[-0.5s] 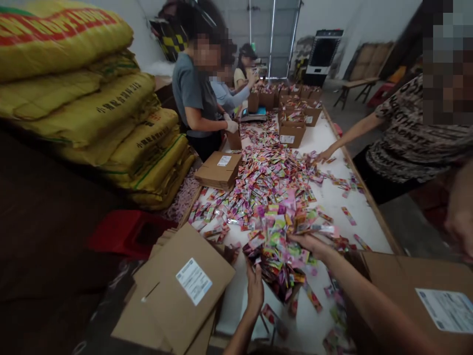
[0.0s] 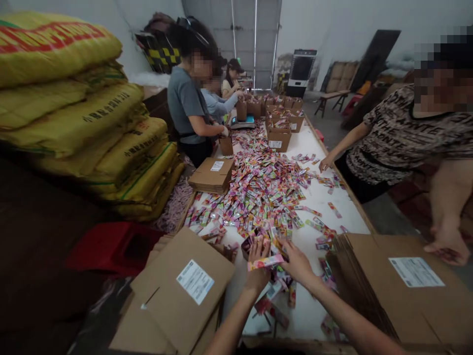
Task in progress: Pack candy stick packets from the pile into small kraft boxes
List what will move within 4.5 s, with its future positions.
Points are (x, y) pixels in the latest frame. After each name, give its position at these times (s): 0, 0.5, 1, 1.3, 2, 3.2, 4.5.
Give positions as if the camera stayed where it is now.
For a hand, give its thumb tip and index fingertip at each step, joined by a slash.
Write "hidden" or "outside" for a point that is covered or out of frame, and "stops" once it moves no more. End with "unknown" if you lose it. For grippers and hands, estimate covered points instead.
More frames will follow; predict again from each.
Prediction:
right hand: (282, 262)/(276, 241) (287, 239)/(285, 231) (304, 238)/(300, 227) (289, 269)/(293, 252) (279, 261)/(275, 248) (286, 271)/(280, 255) (281, 260)/(279, 270)

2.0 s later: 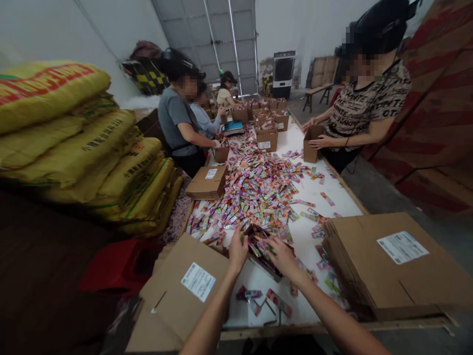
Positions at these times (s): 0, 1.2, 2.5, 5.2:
small kraft box: (262, 252) (260, 257) (262, 256) (315, 184)
handful of candy stick packets: (263, 244) (262, 250) (262, 254) (317, 179)
left hand: (246, 238)/(246, 227) (261, 251)/(266, 248) (248, 250)/(245, 243) unknown
right hand: (271, 252)/(266, 241) (279, 261)/(273, 247) (274, 253)/(275, 262) unknown

